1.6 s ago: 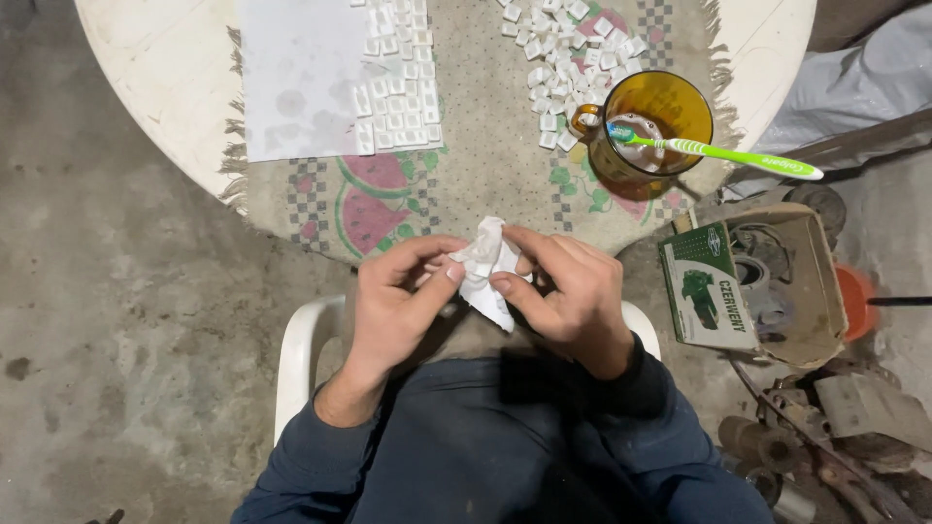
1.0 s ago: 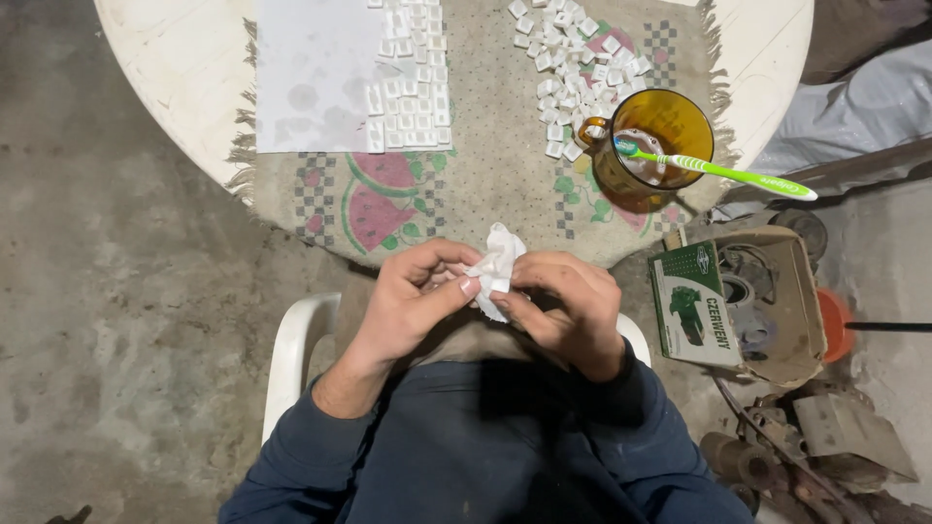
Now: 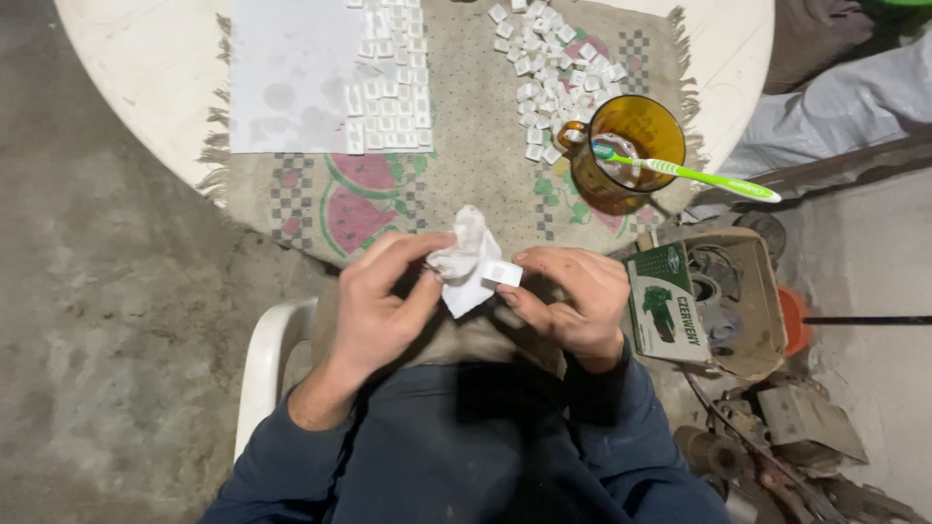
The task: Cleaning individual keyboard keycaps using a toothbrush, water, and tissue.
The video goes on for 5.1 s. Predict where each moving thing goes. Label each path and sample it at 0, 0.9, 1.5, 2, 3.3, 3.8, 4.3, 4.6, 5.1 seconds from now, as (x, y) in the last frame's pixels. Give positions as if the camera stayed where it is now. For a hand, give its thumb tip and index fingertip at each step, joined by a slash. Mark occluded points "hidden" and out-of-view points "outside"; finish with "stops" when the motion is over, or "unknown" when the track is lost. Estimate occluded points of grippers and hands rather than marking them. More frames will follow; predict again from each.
crumpled white tissue: (466, 262) (469, 264) (463, 281) (394, 296) (411, 324) stops
wide white keycap: (502, 274) (508, 266) (498, 279) (482, 173) hidden hidden (412, 46) (411, 53) (413, 66)
left hand: (432, 270)/(446, 240) (456, 279)/(464, 253) (451, 291)/(463, 271) (382, 303)/(369, 284) (404, 320)/(406, 302) stops
right hand: (500, 287)/(526, 260) (506, 276)/(515, 255) (497, 285)/(498, 270) (477, 186)/(480, 163) (415, 60)/(416, 53) (417, 63)/(423, 53) (413, 41)/(394, 33) (428, 39)/(398, 38) (441, 45)/(430, 36)

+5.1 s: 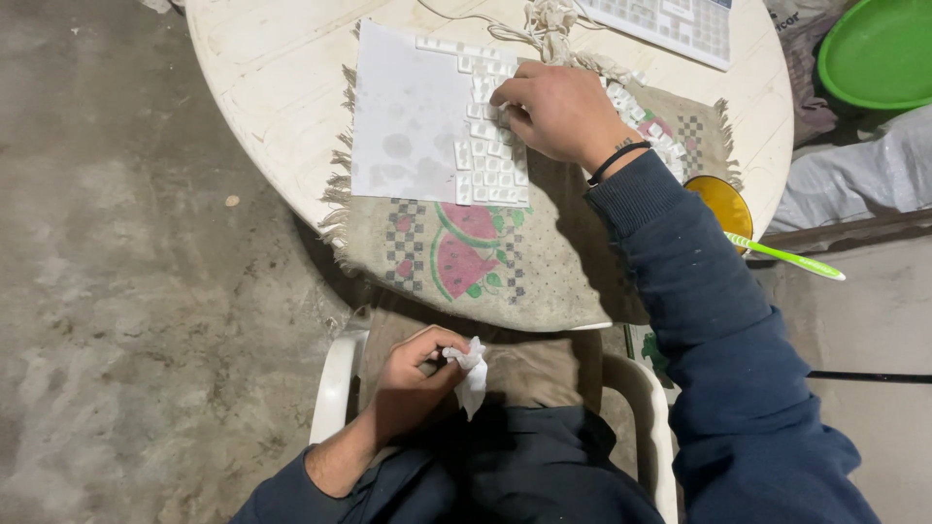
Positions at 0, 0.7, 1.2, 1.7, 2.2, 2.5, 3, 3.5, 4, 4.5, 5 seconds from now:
crumpled white tissue: (469, 373) (467, 371) (455, 357) (486, 357) (498, 346) (487, 366) (535, 303) (330, 201) (401, 126) (391, 107) (280, 71)
left hand: (461, 365)/(463, 349) (459, 361)/(463, 348) (453, 357)/(454, 340) (553, 400)/(559, 323) (468, 399)/(517, 309) (433, 378)/(512, 287) (589, 287)/(593, 235) (377, 182)/(380, 156) (578, 139)/(573, 96) (454, 107)/(447, 66) (347, 44)/(327, 27)
right hand: (513, 113)/(502, 104) (499, 107)/(512, 99) (563, 331)/(547, 310) (532, 364)/(530, 345) (522, 365)/(534, 336) (501, 374)/(504, 348) (576, 288)/(589, 243) (543, 332)/(521, 327) (543, 303)/(535, 285) (549, 317)/(532, 311) (545, 321)/(528, 311)

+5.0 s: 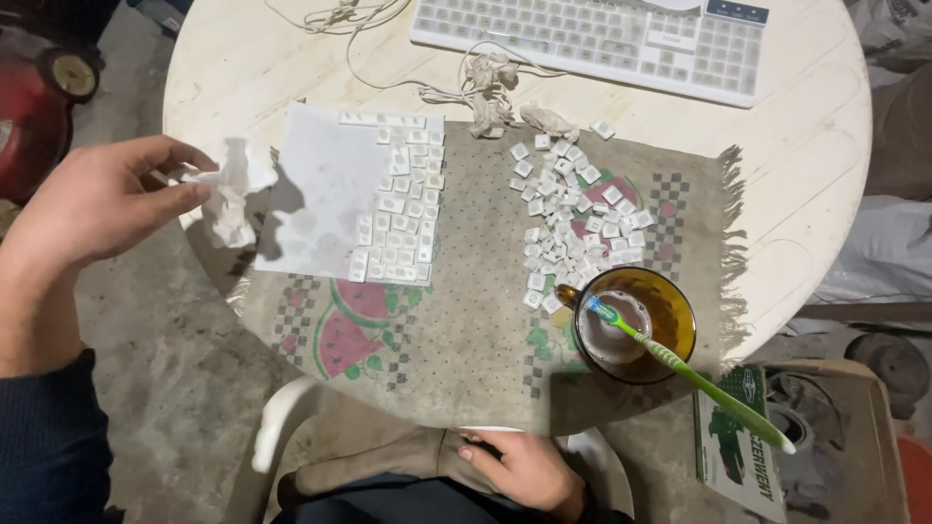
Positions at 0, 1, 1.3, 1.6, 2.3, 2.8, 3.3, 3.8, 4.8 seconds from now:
crumpled white tissue: (233, 186) (240, 206) stops
small square white keycap: hidden (553, 235) (491, 325) (475, 329) (449, 363) (438, 371) (514, 358) (542, 346) (519, 401)
green and white toothbrush: (684, 370) (684, 370) (684, 370) (684, 370) (676, 336) (708, 364) (571, 413) (583, 418) (579, 440)
left hand: (207, 196)/(201, 178) (533, 242)/(544, 232) (493, 335)/(496, 318) (474, 343)/(481, 317) (449, 383)/(455, 359) (431, 385)/(451, 354) (509, 376)/(527, 343) (545, 369)/(557, 334) (513, 420)/(537, 364)
right hand: (466, 453)/(462, 431) (477, 456)/(475, 435) (480, 462)/(473, 438) outside (702, 370)/(670, 335) (750, 398)/(710, 354) (565, 452)/(567, 418) (586, 456)/(594, 427) (581, 474)/(580, 449)

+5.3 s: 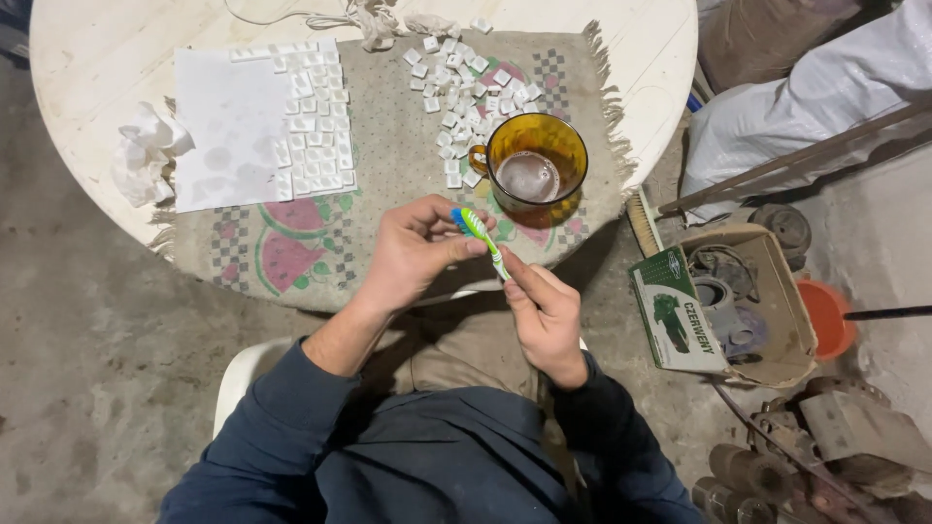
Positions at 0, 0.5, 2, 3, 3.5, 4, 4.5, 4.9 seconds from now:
small square white keycap: (459, 223) (454, 220) (457, 222) (458, 228) (455, 231) (451, 223) (451, 227) (419, 262)
green and white toothbrush: (508, 281) (505, 281) (502, 279) (504, 280) (505, 288) (501, 287) (511, 280) (498, 298)
left hand: (480, 249)/(480, 227) (457, 232)/(452, 212) (440, 221)/(458, 203) (454, 238)/(462, 210) (450, 239)/(455, 216) (447, 237)/(456, 206) (448, 243)/(451, 217) (417, 271)/(422, 225)
right hand: (508, 284)/(503, 250) (507, 286)/(502, 255) (503, 281)/(502, 249) (503, 282)/(501, 249) (505, 291)/(503, 262) (502, 290)/(498, 261) (511, 283)/(507, 251) (501, 299)/(491, 274)

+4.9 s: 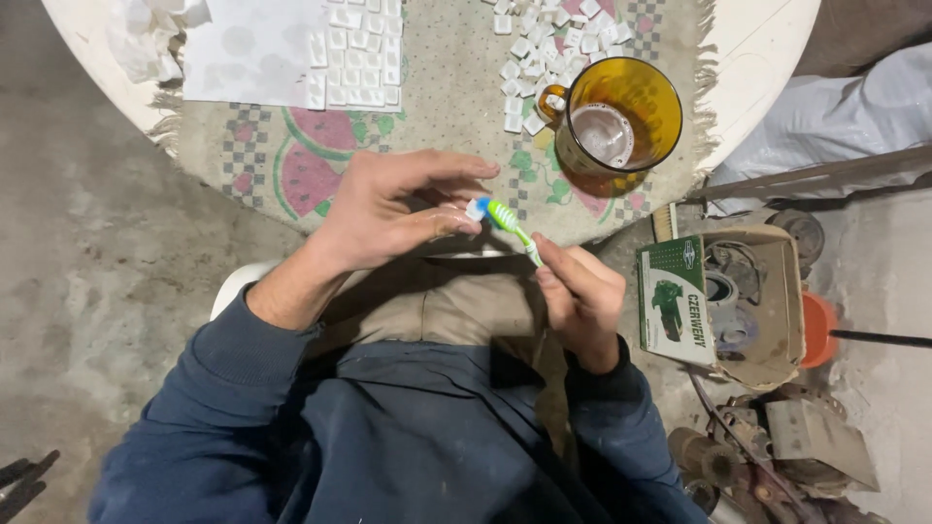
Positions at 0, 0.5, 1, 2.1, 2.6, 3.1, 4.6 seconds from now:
small square white keycap: (475, 210) (475, 191) hidden (459, 192) (448, 207) (464, 189) (455, 214)
green and white toothbrush: (539, 262) (534, 257) (526, 243) (530, 252) (525, 256) (535, 248) (546, 256)
left hand: (470, 220)/(487, 166) (481, 210)/(480, 178) (481, 196)/(489, 145) (459, 198)/(470, 166) (444, 207)/(456, 197) (458, 184)/(471, 172) (455, 225)/(478, 167)
right hand: (544, 264)/(541, 235) (538, 261)/(536, 228) (530, 247)/(530, 216) (531, 258)/(527, 228) (530, 265)/(523, 238) (535, 252)/(534, 223) (546, 262)/(546, 241)

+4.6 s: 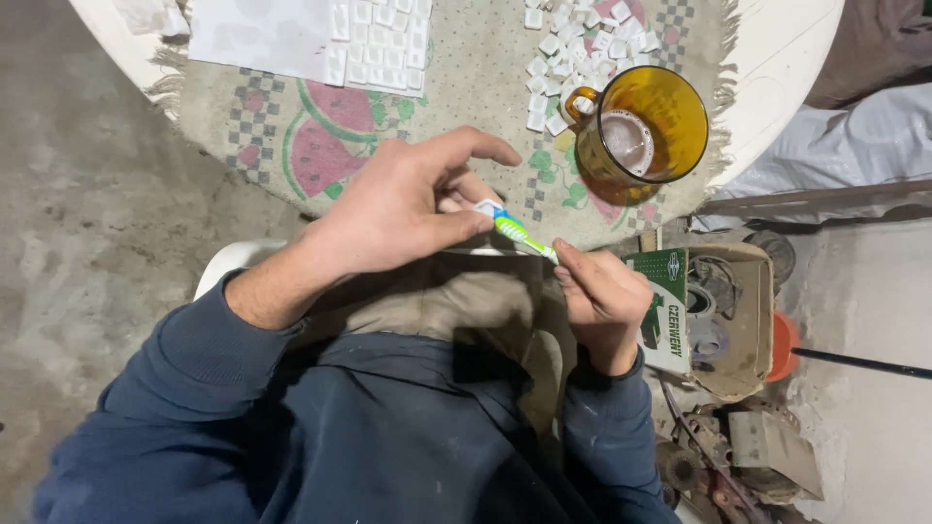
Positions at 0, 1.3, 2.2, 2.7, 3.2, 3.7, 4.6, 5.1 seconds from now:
crumpled white tissue: (149, 15) (149, 15) (149, 15) (149, 15) (149, 15) (149, 15) outside (439, 193)
small square white keycap: (485, 210) (467, 194) (486, 209) (483, 212) (457, 209) (336, 200) (145, 184) (344, 167)
green and white toothbrush: (556, 258) (553, 259) (547, 256) (546, 258) (724, 189) (705, 164) stops
left hand: (483, 221)/(514, 163) (457, 204)/(481, 186) (485, 220)/(528, 158) (481, 222)/(525, 158) (451, 220)/(457, 198) (332, 217)/(327, 196) (146, 201)/(131, 177) (335, 186)/(338, 158)
right hand: (559, 264)/(563, 243) (556, 264)/(559, 239) (552, 261)/(554, 237) (550, 263)/(552, 241) (741, 194)/(762, 165) (750, 129)/(773, 96) outside (477, 152)/(471, 132)

